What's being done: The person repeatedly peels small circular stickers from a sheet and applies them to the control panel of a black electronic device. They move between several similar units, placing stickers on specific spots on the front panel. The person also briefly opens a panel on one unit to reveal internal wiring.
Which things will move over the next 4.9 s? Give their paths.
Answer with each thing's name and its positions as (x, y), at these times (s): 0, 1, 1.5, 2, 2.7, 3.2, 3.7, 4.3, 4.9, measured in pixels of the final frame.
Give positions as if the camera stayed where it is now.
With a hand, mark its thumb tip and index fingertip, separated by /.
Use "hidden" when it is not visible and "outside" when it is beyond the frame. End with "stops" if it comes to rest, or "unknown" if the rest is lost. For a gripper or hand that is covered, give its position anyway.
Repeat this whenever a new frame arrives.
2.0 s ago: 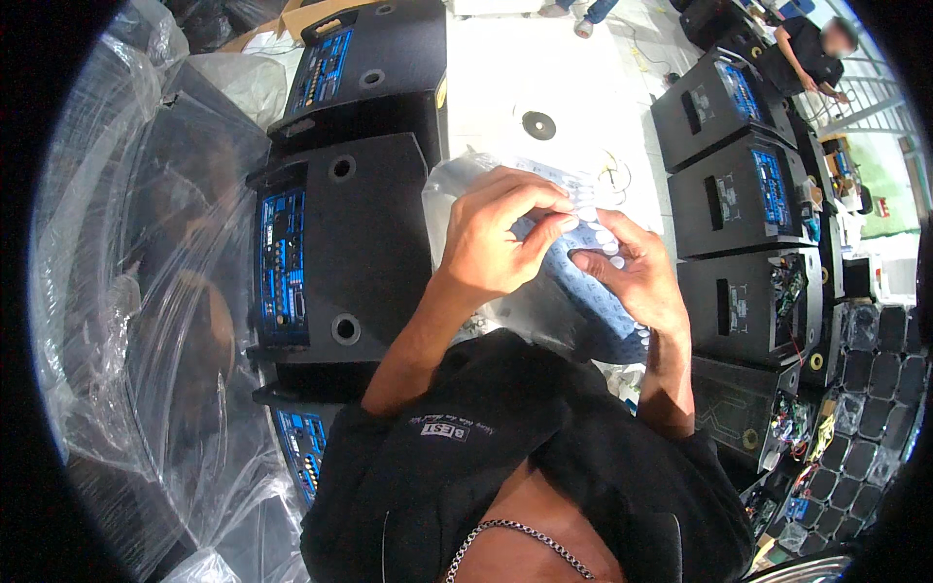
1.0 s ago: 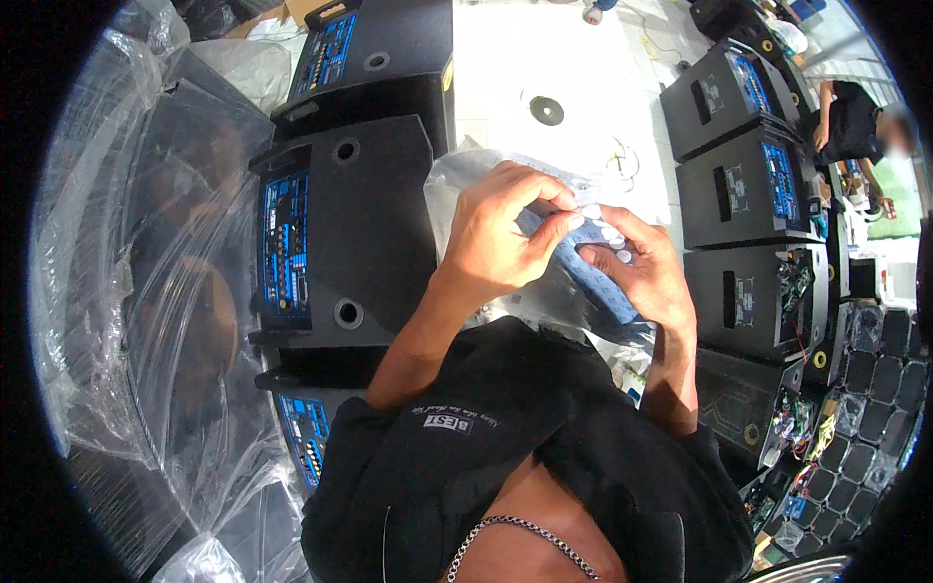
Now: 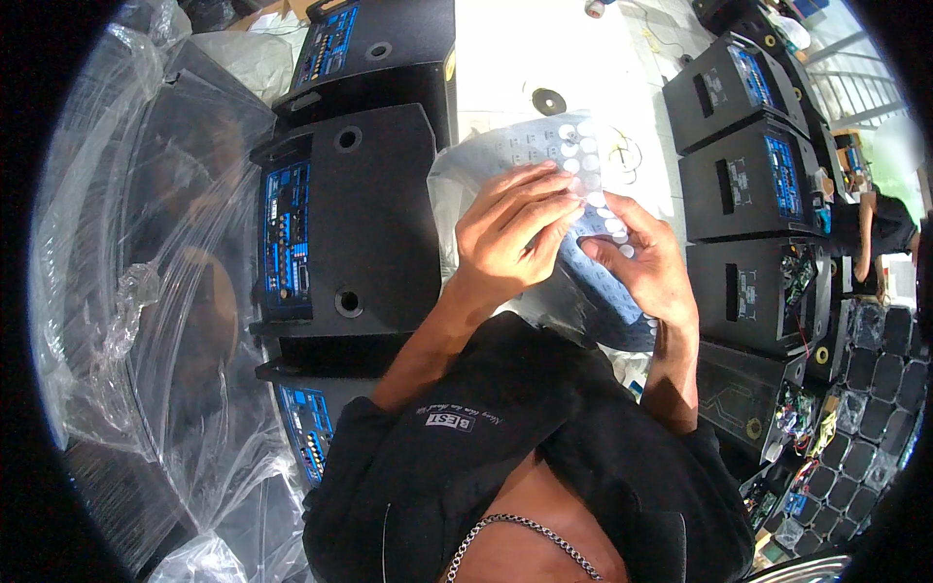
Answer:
sticker sheet with clear plastic sleeve: (569, 238) (575, 238) (572, 214) (588, 231) (579, 233) (592, 230) (580, 232) (578, 239) (543, 237)
small round sticker: (583, 201) (586, 203) (496, 185) (295, 244) (293, 232) (296, 230) (295, 230) hidden hidden
left hand: (572, 206)/(570, 195) (574, 206)/(575, 203) (482, 186)/(493, 188) (287, 247)/(289, 248) (290, 229)/(291, 228) (293, 228)/(293, 224) (293, 228)/(293, 226) (296, 229)/(287, 218) (293, 236)/(284, 227)
right hand: (584, 253)/(584, 199) (591, 251)/(592, 199) (597, 208)/(586, 168) (606, 213)/(604, 188) (602, 224)/(607, 196) (609, 226)/(615, 192) (592, 226)/(602, 190) (589, 228)/(600, 197) (567, 223)/(562, 200)

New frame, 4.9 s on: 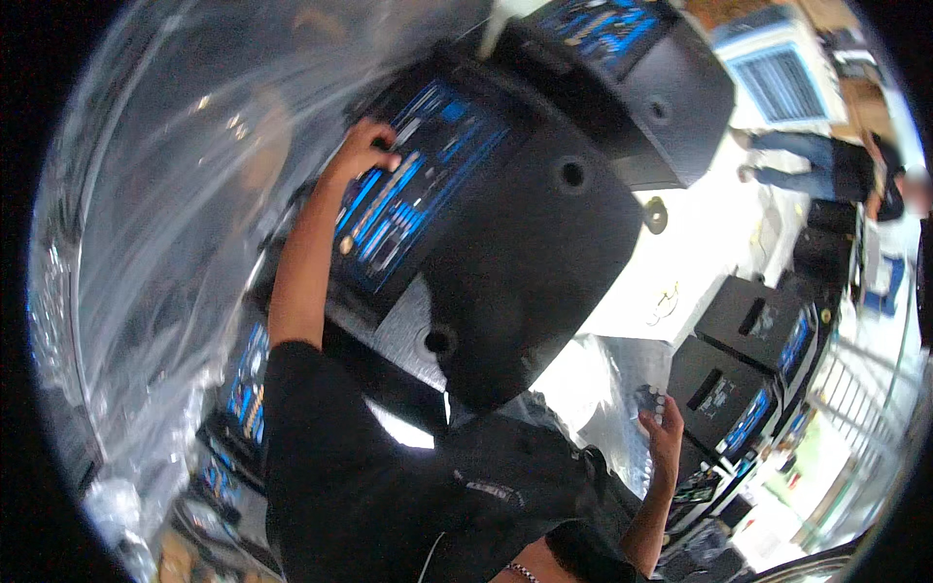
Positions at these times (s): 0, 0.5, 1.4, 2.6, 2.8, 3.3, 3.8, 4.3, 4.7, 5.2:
sticker sheet with clear plastic sleeve: (620, 405) (666, 413) (782, 407) (836, 241) (838, 249) (837, 255) (836, 253) (837, 252) (838, 250) (822, 255)
left hand: (394, 162)/(392, 141) (597, 211)/(592, 197) (802, 385)/(816, 382) (845, 231)/(853, 230) (845, 237)/(854, 237) (846, 243)/(853, 241) (843, 241)/(851, 240) (844, 242)/(852, 238) (843, 241)/(850, 238) (837, 238)/(839, 235)
right hand: (645, 417)/(655, 395) (684, 423)/(694, 408) (787, 396)/(792, 383) (833, 244)/(839, 241) (836, 249)/(842, 247) (833, 256)/(840, 256) (833, 255)/(839, 254) (835, 254)/(842, 251) (838, 252)/(845, 246) (826, 256)/(833, 248)

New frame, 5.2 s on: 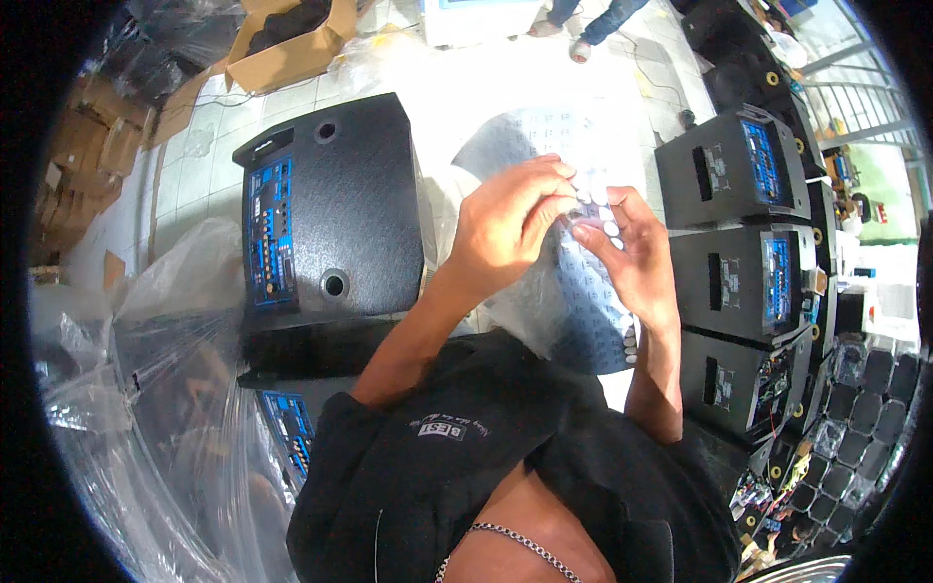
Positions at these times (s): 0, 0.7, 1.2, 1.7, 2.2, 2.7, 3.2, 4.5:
sticker sheet with clear plastic sleeve: (566, 245) (587, 246) (580, 252) (569, 250) (558, 245) (550, 246) (551, 249) (552, 258)
small round sticker: (580, 197) (304, 217) (273, 226) (277, 228) (280, 228) (280, 228) (279, 228) hidden
left hand: (562, 198)/(563, 185) (298, 222)/(304, 223) (269, 224)/(269, 224) (272, 228)/(275, 224) (275, 226)/(276, 223) (273, 227)/(276, 222) (274, 226)/(276, 224) (283, 224)/(273, 210)
right hand: (580, 230)/(587, 199) (607, 231)/(612, 211) (603, 241)/(607, 222) (589, 243)/(593, 224) (576, 242)/(580, 225) (570, 245)/(572, 227) (571, 248)/(572, 228) (570, 254)/(570, 236)

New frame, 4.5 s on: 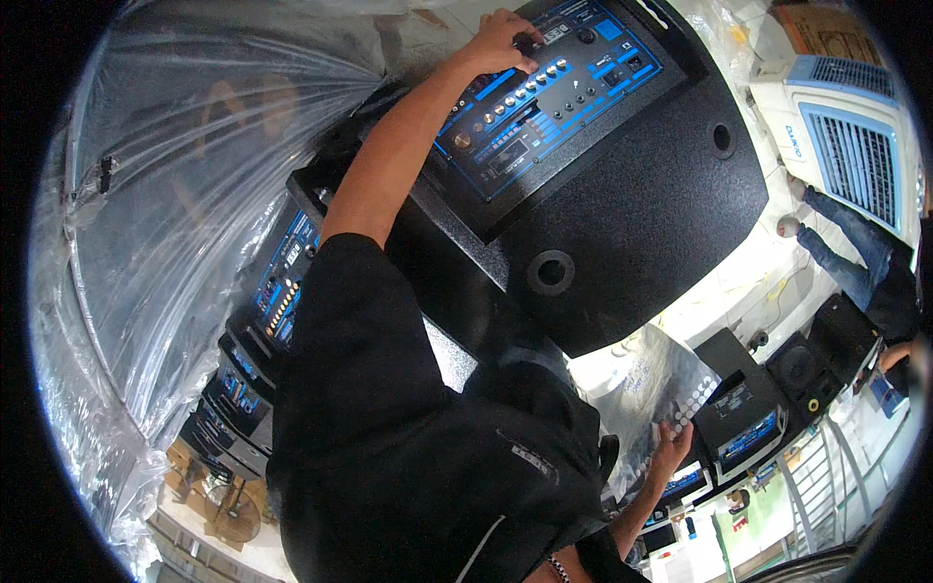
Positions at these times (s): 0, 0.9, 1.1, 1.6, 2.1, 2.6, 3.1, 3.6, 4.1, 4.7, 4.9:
sticker sheet with clear plastic sleeve: (653, 405) (663, 400) (670, 418) (667, 472) (675, 492) (690, 521) (721, 516) (729, 511) (735, 507) (757, 485) (762, 479)
small round sticker: hidden hidden hidden hidden hidden hidden hidden hidden (732, 513) (753, 493) (758, 487)
left hand: (530, 66)/(538, 40) (561, 40)/(554, 20) (674, 213)/(677, 199) (689, 462)/(698, 453) (703, 489)/(706, 477) (706, 518)/(713, 520) (716, 521)/(720, 525) (729, 515)/(732, 516) (731, 512)/(735, 512) (752, 492)/(755, 492) (758, 486)/(760, 486)
right hand: (663, 423)/(676, 414) (659, 421)/(668, 418) (662, 436)/(671, 432) (645, 487)/(650, 482) (647, 500)/(653, 497) (675, 524)/(681, 518) (710, 520)/(712, 516) (721, 511)/(726, 508) (724, 508)/(729, 506) (745, 489)/(750, 487) (750, 483)/(755, 482)

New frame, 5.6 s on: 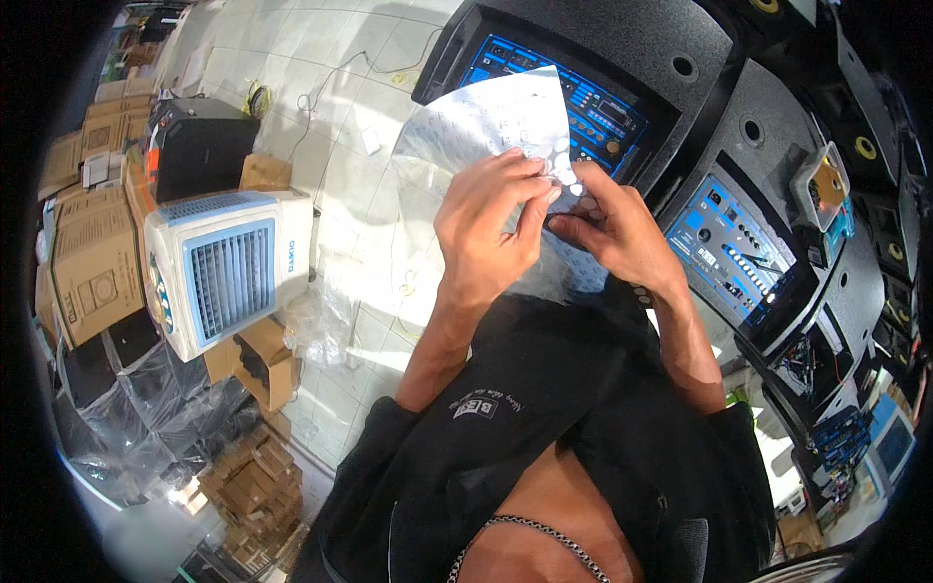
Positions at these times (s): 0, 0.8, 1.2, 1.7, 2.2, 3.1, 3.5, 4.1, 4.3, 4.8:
sticker sheet with clear plastic sleeve: (525, 189) (510, 200) (515, 201) (514, 242) (530, 248) (529, 248) (531, 247) (561, 240) (613, 272) (721, 439)
small round sticker: (554, 179) (528, 178) (487, 151) (517, 106) (532, 116) (533, 117) (532, 115) hidden hidden hidden
left hand: (547, 190)/(543, 182) (521, 187)/(519, 180) (470, 152)/(478, 148) (510, 104)/(510, 104) (529, 115)/(525, 116) (531, 118)/(525, 117) (532, 116)/(520, 111) (500, 90)/(501, 88) (583, 125)/(585, 117) (707, 454)/(730, 453)
right hand: (560, 228)/(556, 181) (538, 223)/(537, 179) (539, 215)/(537, 178) (534, 285)/(508, 268) (542, 296)/(517, 277) (540, 289)/(515, 268) (541, 290)/(516, 266) (585, 299)/(585, 273) (634, 332)/(642, 308) (707, 462)/(724, 438)

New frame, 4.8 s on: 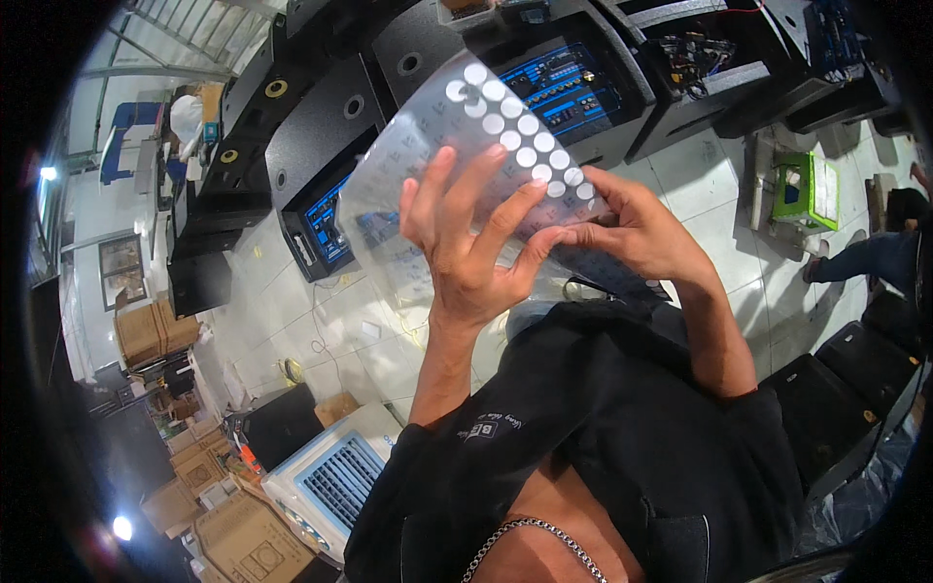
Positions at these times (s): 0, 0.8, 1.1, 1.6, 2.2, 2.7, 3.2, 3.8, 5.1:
sticker sheet with clear plastic sleeve: (510, 204) (620, 218) (629, 214) (624, 214) (608, 205) (602, 205) (668, 207) (664, 203) (661, 201)
small round sticker: hidden (658, 191) (661, 185) (654, 188) (624, 184) (537, 164) (524, 125) (530, 132) hidden
left hand: (552, 229)/(535, 195) (646, 203)/(642, 183) (653, 196)/(648, 178) (642, 198)/(641, 187) (625, 203)/(616, 194) (523, 169)/(532, 168) (520, 125)/(520, 130) (529, 131)/(526, 136) (527, 132)/(518, 135)
right hand: (564, 232)/(548, 196) (659, 232)/(650, 210) (658, 225)/(655, 197) (651, 229)/(650, 194) (644, 222)/(638, 189) (693, 209)/(685, 200) (745, 232)/(738, 223) (746, 216)/(740, 208) (744, 217)/(739, 207)

